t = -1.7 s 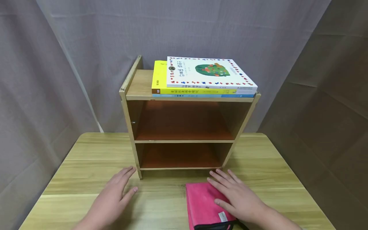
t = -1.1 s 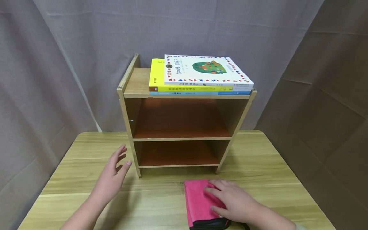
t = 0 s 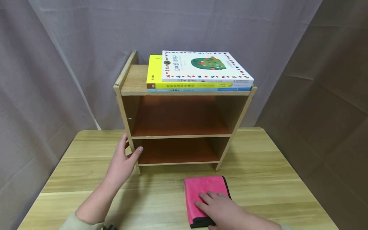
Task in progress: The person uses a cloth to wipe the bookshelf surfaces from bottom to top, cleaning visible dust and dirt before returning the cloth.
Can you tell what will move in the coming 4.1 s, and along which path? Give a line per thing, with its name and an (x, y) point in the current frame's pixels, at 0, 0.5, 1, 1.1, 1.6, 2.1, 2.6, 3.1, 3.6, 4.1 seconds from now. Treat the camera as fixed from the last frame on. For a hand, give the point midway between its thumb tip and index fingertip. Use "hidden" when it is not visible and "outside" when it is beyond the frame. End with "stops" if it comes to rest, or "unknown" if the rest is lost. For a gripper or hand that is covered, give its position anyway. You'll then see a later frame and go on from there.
pink cloth with black trim: (207, 200) (207, 200) (207, 198) (207, 198) (206, 194) (205, 187) (205, 189) stops
right hand: (206, 214) (209, 214) (212, 210) (212, 210) (209, 203) (205, 190) (204, 199) (208, 196) stops

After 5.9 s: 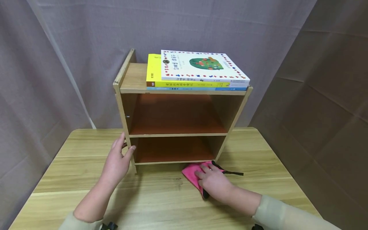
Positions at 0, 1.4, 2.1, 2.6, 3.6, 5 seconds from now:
pink cloth with black trim: (200, 176) (200, 176) (197, 175) (196, 175) (194, 174) (183, 173)
right hand: (209, 182) (203, 178) (196, 177) (196, 178) (198, 175) (187, 174)

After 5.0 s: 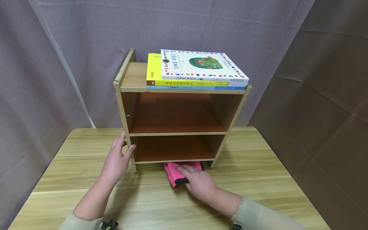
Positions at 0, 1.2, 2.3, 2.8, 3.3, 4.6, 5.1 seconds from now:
pink cloth with black trim: (182, 172) (168, 171) (155, 172) (151, 174) (151, 176) (156, 176) (174, 178)
right hand: (186, 172) (163, 169) (150, 168) (145, 173) (146, 179) (160, 184) (179, 184)

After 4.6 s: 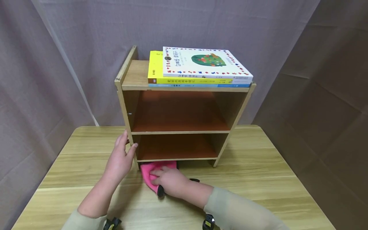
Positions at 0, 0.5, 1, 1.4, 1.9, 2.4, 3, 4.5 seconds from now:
pink cloth with black trim: (158, 174) (176, 177) (198, 179) (216, 182) (236, 176) (230, 168) (221, 170) (216, 170)
right hand: (163, 182) (181, 183) (204, 186) (223, 188) (243, 182) (239, 165) (226, 162) (222, 165)

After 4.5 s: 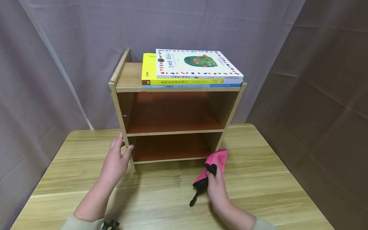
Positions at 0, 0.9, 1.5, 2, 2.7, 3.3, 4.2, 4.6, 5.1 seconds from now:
pink cloth with black trim: (212, 168) (207, 160) (205, 159) (203, 159) (202, 158) (201, 156) (196, 159) (193, 160) (189, 160)
right hand: (218, 163) (202, 164) (199, 166) (197, 166) (193, 165) (192, 161) (187, 167) (184, 168) (180, 169)

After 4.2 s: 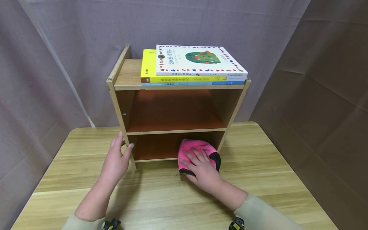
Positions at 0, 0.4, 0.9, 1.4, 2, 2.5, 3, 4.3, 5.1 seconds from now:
pink cloth with black trim: (198, 158) (194, 159) (191, 159) (190, 159) (186, 160) (186, 159) (181, 160) (160, 161) (154, 161)
right hand: (188, 166) (185, 167) (182, 168) (181, 169) (175, 168) (175, 168) (171, 168) (152, 170) (144, 171)

